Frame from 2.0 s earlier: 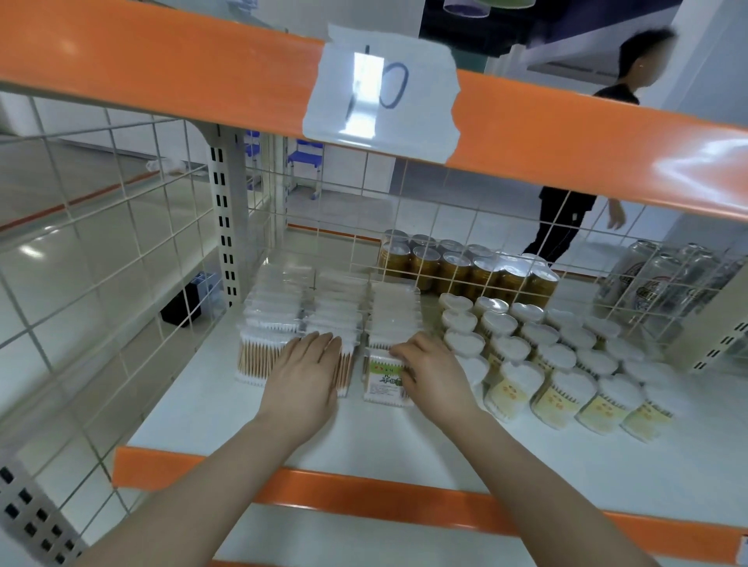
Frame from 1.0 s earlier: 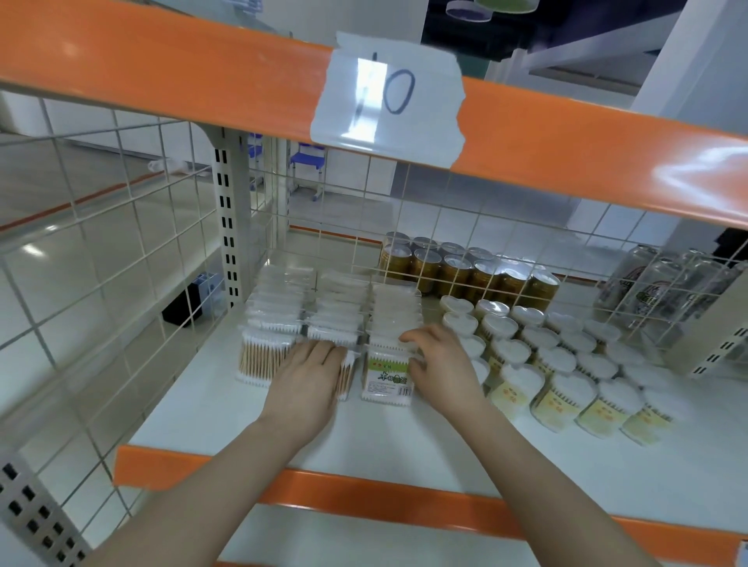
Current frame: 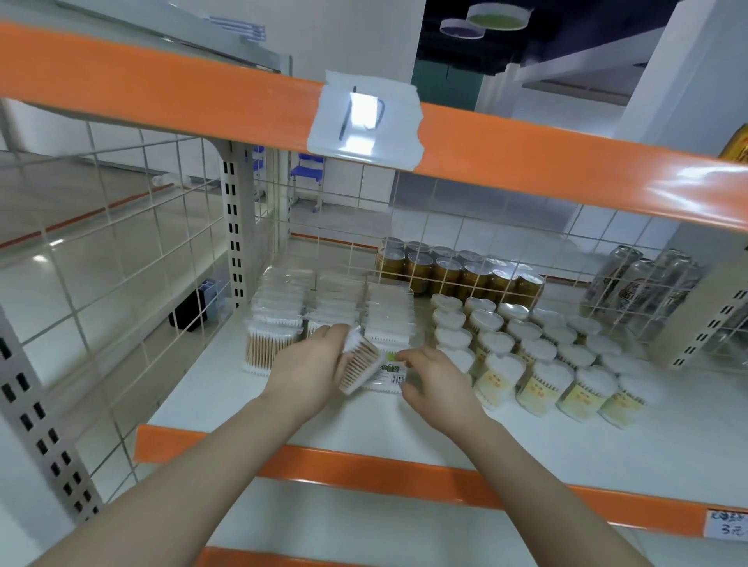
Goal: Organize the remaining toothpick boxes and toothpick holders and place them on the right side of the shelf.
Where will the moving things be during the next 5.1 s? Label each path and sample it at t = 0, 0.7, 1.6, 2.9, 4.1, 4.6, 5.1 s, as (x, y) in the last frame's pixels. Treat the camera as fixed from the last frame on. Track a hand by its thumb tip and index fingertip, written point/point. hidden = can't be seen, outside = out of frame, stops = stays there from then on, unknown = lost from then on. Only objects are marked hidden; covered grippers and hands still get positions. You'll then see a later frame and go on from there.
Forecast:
clear pack of wooden swabs with green label: (356, 361) (361, 378) (376, 365) (342, 375) (329, 355) (331, 354) (322, 353)
left hand: (347, 341)/(349, 315) (346, 344)/(337, 316) (339, 368)/(339, 347) (323, 355)/(326, 339) (300, 393)/(310, 350) (305, 387)/(318, 341) (271, 359)/(268, 340)
right hand: (401, 375)/(392, 346) (368, 406)/(371, 354) (399, 368)/(390, 355) (371, 386)/(359, 380) (392, 385)/(378, 351) (399, 391)/(380, 354) (367, 345)/(357, 320)

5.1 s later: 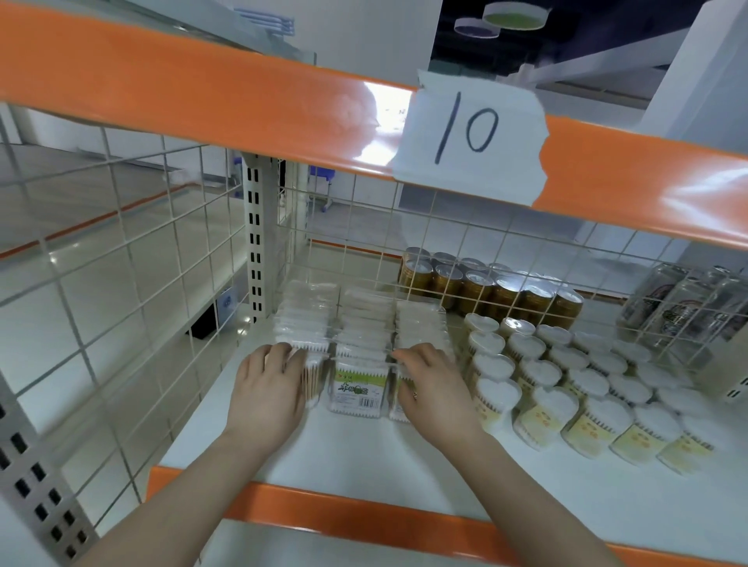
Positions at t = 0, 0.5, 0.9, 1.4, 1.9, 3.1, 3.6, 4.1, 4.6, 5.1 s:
clear pack of wooden swabs with green label: (302, 375) (292, 386) (297, 403) (331, 417) (363, 437) (389, 417) (391, 417) (372, 431) (361, 433) (346, 432)
left hand: (296, 389)/(293, 365) (243, 420)/(268, 378) (256, 442)/(269, 403) (307, 390)/(307, 375) (332, 406)/(329, 398) (353, 427)/(347, 385) (358, 425)/(366, 374) (342, 408)/(357, 391) (336, 396)/(340, 381) (327, 408)/(334, 392)
right hand: (403, 376)/(391, 347) (385, 388)/(371, 361) (381, 410)/(360, 376) (369, 458)/(371, 392) (390, 458)/(385, 420) (428, 423)/(435, 449) (414, 439)/(418, 455) (403, 447)/(396, 431) (386, 455)/(392, 460) (380, 439)/(374, 432)

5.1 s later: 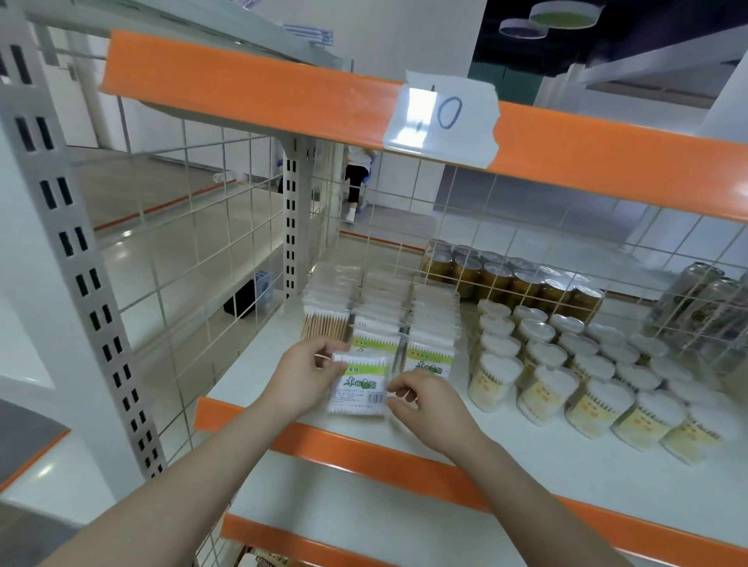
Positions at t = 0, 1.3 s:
clear pack of wooden swabs with green label: (358, 383) (325, 351)
left hand: (342, 362)/(349, 348) (286, 376)/(308, 335)
right hand: (386, 391)/(382, 386) (380, 344)/(374, 311)

